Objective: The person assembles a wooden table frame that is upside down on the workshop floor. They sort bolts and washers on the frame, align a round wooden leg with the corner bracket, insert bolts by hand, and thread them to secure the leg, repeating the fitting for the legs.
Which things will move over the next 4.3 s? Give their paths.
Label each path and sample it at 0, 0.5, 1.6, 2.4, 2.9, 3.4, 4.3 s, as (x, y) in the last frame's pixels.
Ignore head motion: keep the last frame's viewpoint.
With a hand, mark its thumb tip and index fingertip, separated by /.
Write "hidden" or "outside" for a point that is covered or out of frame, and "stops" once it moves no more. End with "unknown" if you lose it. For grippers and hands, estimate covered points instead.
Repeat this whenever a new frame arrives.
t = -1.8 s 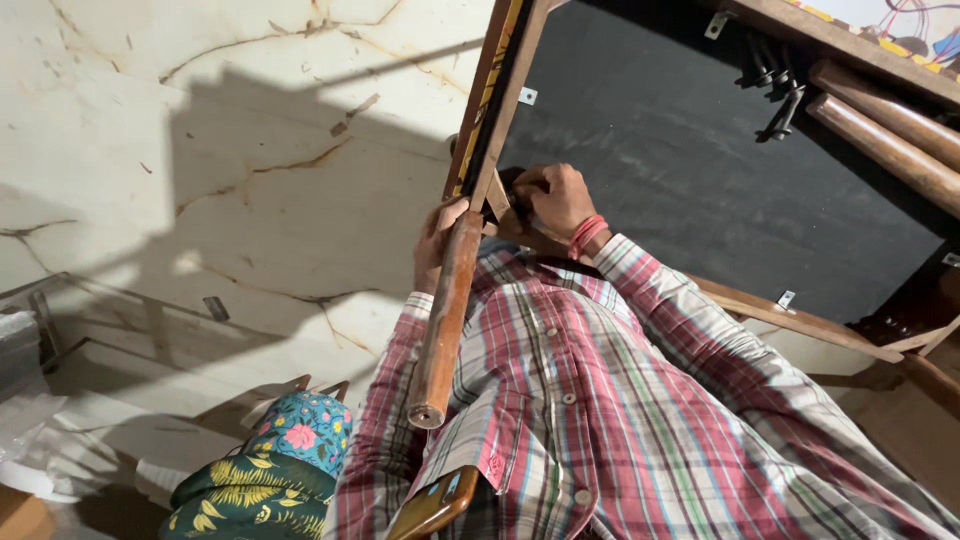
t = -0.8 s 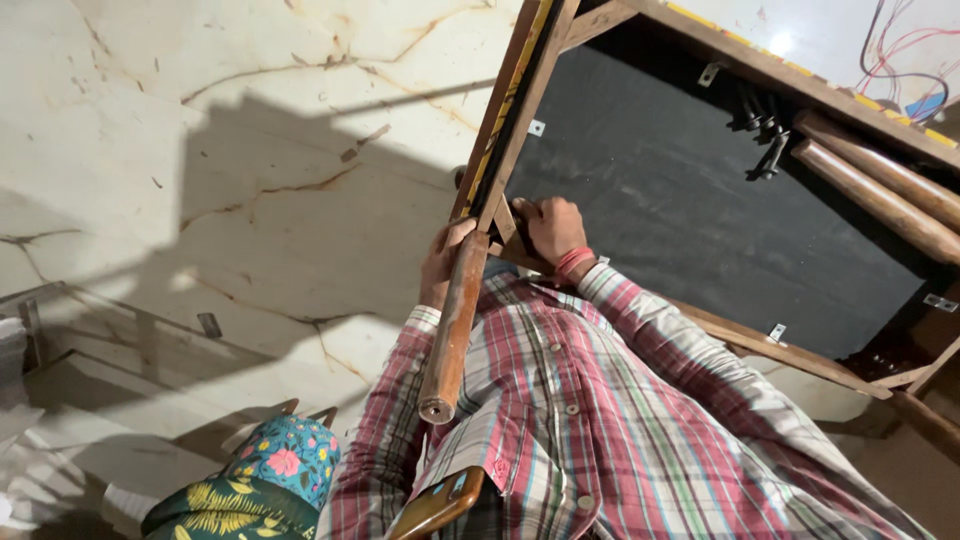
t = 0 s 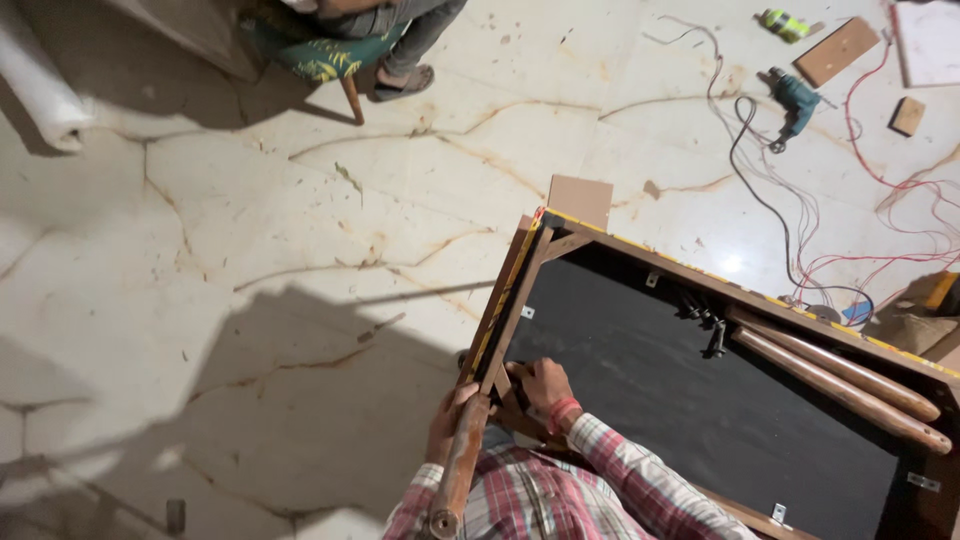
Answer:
right hand: (515, 365)/(521, 372) (521, 376)/(521, 378) (520, 374)/(512, 374) (516, 392)/(520, 393) (512, 385)/(515, 389) (510, 393)/(515, 394) (513, 400)/(507, 389)

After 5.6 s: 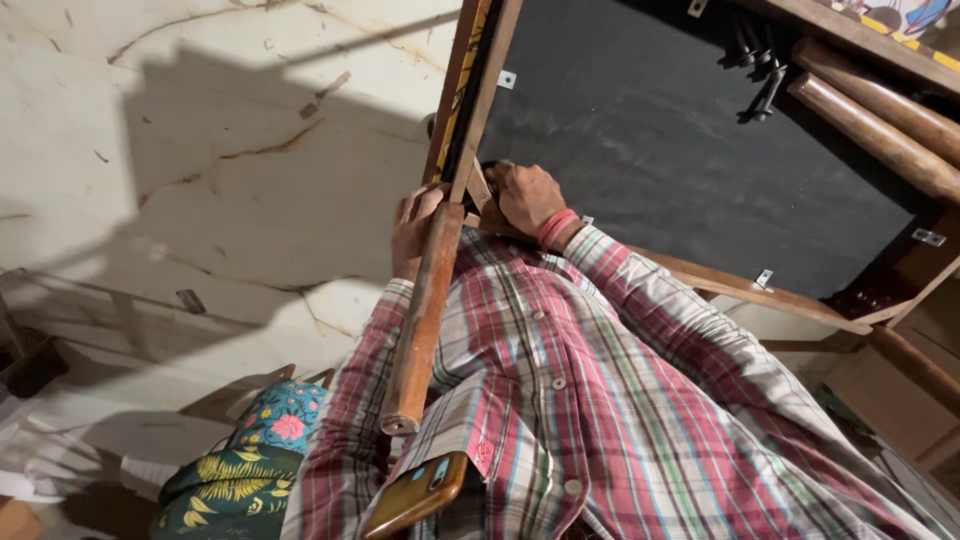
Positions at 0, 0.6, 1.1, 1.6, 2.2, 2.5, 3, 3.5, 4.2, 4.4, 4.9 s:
round tapered wooden leg: (881, 138) (881, 138) (881, 138) (881, 138) (864, 176) (777, 179) (632, 184) (640, 213) (761, 279) (783, 267) (783, 241)
left hand: (463, 205)/(456, 172) (464, 203)/(457, 168) (463, 209)/(460, 187) (492, 242)/(475, 233) (615, 266)/(600, 262) (727, 214)/(700, 169) (612, 126)/(614, 130) (621, 153)/(624, 160) (702, 196)/(719, 196) (732, 183)/(732, 200) (743, 188)/(746, 186)
right hand: (500, 178)/(493, 174) (493, 172)/(509, 196) (484, 187)/(486, 188) (792, 151)/(847, 117) (863, 189)/(886, 165) (781, 220)/(787, 172) (812, 314)/(787, 254) (873, 357)/(921, 319) (852, 389)/(939, 331) (857, 372)/(936, 325) (860, 320)/(912, 295)

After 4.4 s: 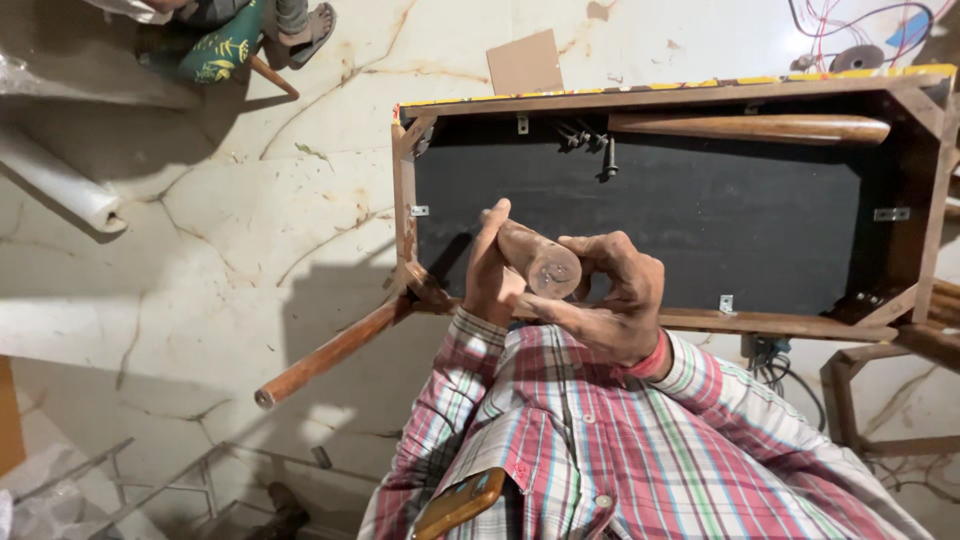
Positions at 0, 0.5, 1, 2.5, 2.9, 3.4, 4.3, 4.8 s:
round tapered wooden leg: (535, 256) (541, 239) (548, 234) (549, 240) (539, 253) (474, 185) (254, 27) (252, 53)
left hand: (499, 212)/(517, 225) (513, 213)/(541, 213) (521, 213)/(538, 199) (521, 215)/(536, 198) (545, 260)/(531, 216) (478, 191)/(496, 181) (332, 91)/(327, 56) (346, 108)/(345, 76)
right hand: (526, 304)/(565, 247) (526, 265)/(576, 236) (536, 269)/(556, 207) (517, 272)/(576, 239) (526, 296)/(578, 248) (540, 289)/(553, 236) (591, 176)/(603, 164) (593, 160)/(598, 166)

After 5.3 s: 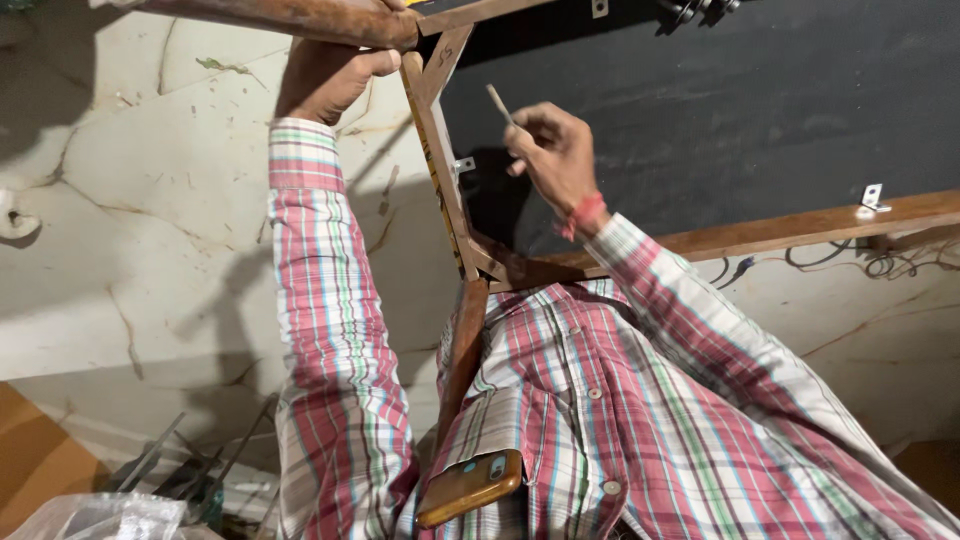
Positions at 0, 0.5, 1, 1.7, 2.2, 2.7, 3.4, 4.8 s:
round tapered wooden leg: (270, 12) (263, 21) (223, 24) (230, 17) (223, 15) (240, 8) (249, 23) (246, 8)
metal bolt with washer: (501, 108) (467, 82) (467, 74) (456, 61) (458, 53) (461, 60) (461, 57) (460, 43)
left hand: (405, 57)/(398, 21) (414, 34)/(419, 29) (413, 25)/(408, 27) (415, 6)/(396, 2) outside/(408, 15) outside (422, 0)/outside (416, 5)/outside
right hand: (512, 128)/(511, 125) (473, 99)/(480, 89) (474, 89)/(479, 78) (473, 57)/(464, 67) (476, 36)/(470, 82) (464, 61)/(467, 50) (478, 37)/(468, 86) (465, 38)/(463, 53)

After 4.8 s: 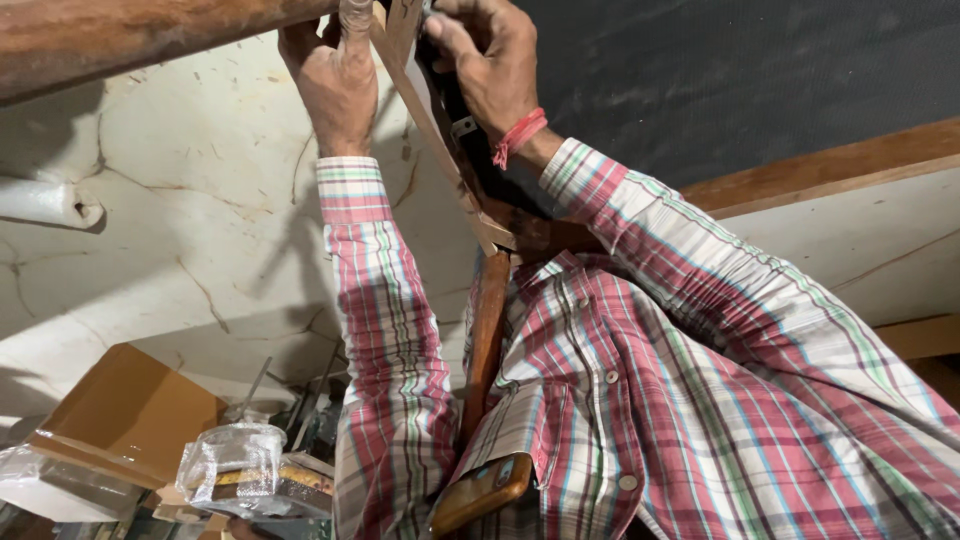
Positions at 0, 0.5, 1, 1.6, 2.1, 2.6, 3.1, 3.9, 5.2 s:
round tapered wooden leg: (173, 27) (165, 42) (152, 37) (134, 29) (134, 21) (121, 10) outside (142, 6) (124, 12)
metal bolt with washer: (427, 13) (431, 15) (426, 9) (421, 1) outside outside outside outside hidden
left hand: outside outside/(370, 47) unknown
right hand: (435, 4)/(437, 21) outside/(443, 41) outside/(445, 49) outside/(439, 40) outside/(439, 27) outside/(432, 23) outside/(452, 15) outside outside

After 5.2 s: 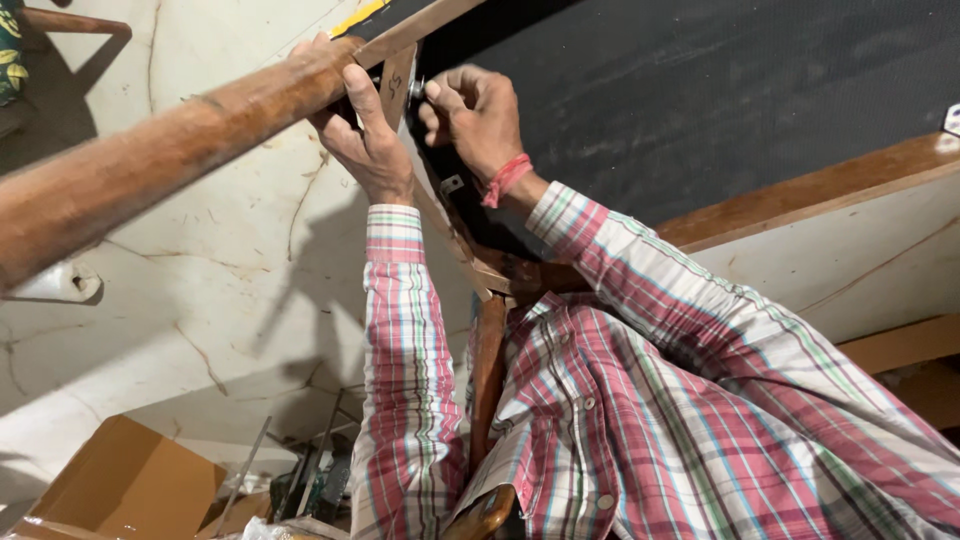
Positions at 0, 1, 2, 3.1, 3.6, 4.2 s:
round tapered wooden leg: (187, 144) (165, 141) (160, 144) stops
left hand: (342, 47)/(284, 9) (340, 69)/(287, 36) (345, 64)/(290, 36) (347, 67)/(290, 40) (343, 67)/(289, 42) (343, 66)/(294, 37)

